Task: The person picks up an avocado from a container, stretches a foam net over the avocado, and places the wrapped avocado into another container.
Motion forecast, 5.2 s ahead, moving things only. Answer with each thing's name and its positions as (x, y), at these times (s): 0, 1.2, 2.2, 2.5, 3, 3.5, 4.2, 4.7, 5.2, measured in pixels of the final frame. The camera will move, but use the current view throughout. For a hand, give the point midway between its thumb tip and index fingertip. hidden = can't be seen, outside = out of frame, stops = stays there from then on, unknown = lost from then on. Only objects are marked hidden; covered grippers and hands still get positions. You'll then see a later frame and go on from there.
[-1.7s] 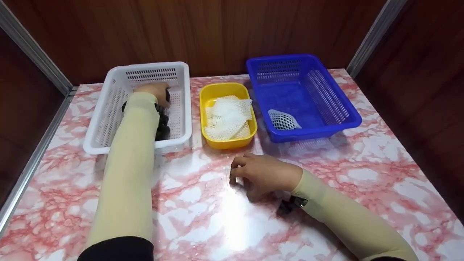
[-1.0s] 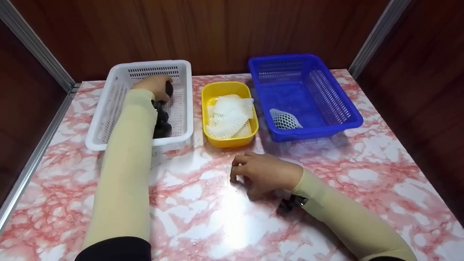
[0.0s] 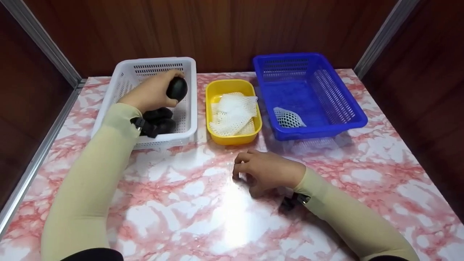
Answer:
dark green avocado: (176, 88) (227, 147) (240, 176) (239, 174) (240, 173) stops
left hand: (185, 88) (236, 149) (248, 178) (248, 176) (249, 173) (250, 172) (250, 168) (253, 150) (256, 100)
right hand: (248, 182) (250, 179) (266, 174) (266, 173) (265, 173) (264, 172) (261, 170) (266, 172) (266, 173)

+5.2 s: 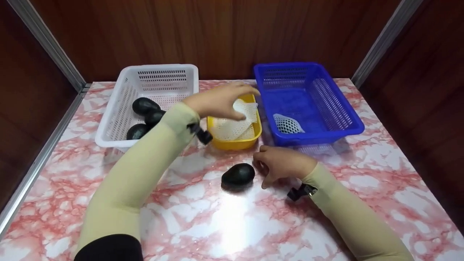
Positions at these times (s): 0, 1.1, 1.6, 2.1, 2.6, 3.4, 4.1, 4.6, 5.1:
white foam net sleeve: (244, 112) (240, 113) (239, 105) (235, 100) (218, 123) (187, 173) (191, 180) (200, 183) (198, 185)
left hand: (257, 106) (237, 104) (235, 96) (226, 94) (208, 118) (180, 164) (192, 168) (211, 174) (206, 174)

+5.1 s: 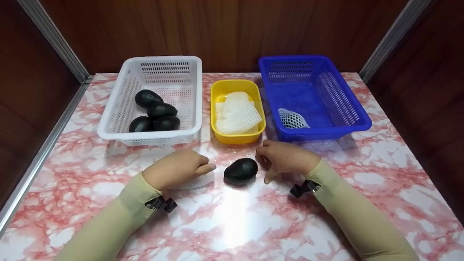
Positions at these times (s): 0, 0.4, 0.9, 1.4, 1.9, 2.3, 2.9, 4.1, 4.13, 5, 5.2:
dark green avocado: (241, 170) (241, 170) (241, 170) (241, 170) (241, 170) (241, 171) (227, 165) stops
white foam net sleeve: (201, 179) (206, 179) (211, 174) (213, 174) (213, 176) (213, 176) (212, 179) (219, 167) (219, 167) (223, 163) (224, 164)
left hand: (208, 168) (208, 172) (218, 172) (222, 171) (220, 171) (220, 171) (220, 173) (231, 168) stops
right hand: (267, 172) (267, 172) (266, 172) (266, 170) (251, 160) (245, 171) (230, 167) (235, 164) (235, 164) (239, 158) (237, 161)

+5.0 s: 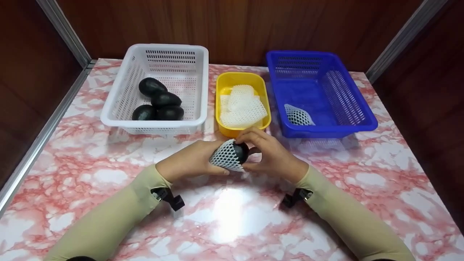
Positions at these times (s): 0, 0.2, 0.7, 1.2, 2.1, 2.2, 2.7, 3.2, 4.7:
dark green avocado: (232, 154) (232, 155) (230, 156) (229, 155) (227, 158) (227, 157) (228, 162) (233, 166) (269, 123)
white foam net sleeve: (226, 156) (227, 157) (230, 156) (227, 155) (229, 156) (228, 156) (230, 161) (233, 166) (268, 120)
left hand: (234, 160) (237, 160) (239, 155) (231, 160) (234, 161) (233, 161) (236, 161) (242, 167) (228, 172)
right hand: (243, 152) (241, 154) (243, 154) (244, 153) (244, 155) (245, 151) (249, 144) (230, 173) (277, 112)

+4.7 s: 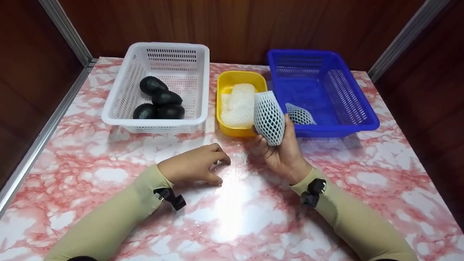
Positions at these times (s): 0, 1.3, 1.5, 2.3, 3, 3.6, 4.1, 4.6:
dark green avocado: (270, 122) (263, 126) (281, 110) (321, 95) (315, 115) (314, 115) (317, 116) (320, 117)
white foam net sleeve: (269, 119) (259, 126) (277, 109) (318, 93) (312, 113) (313, 112) (316, 114) (320, 115)
right hand: (278, 111) (268, 129) (284, 113) (327, 94) (327, 110) (327, 103) (295, 112) (255, 169)

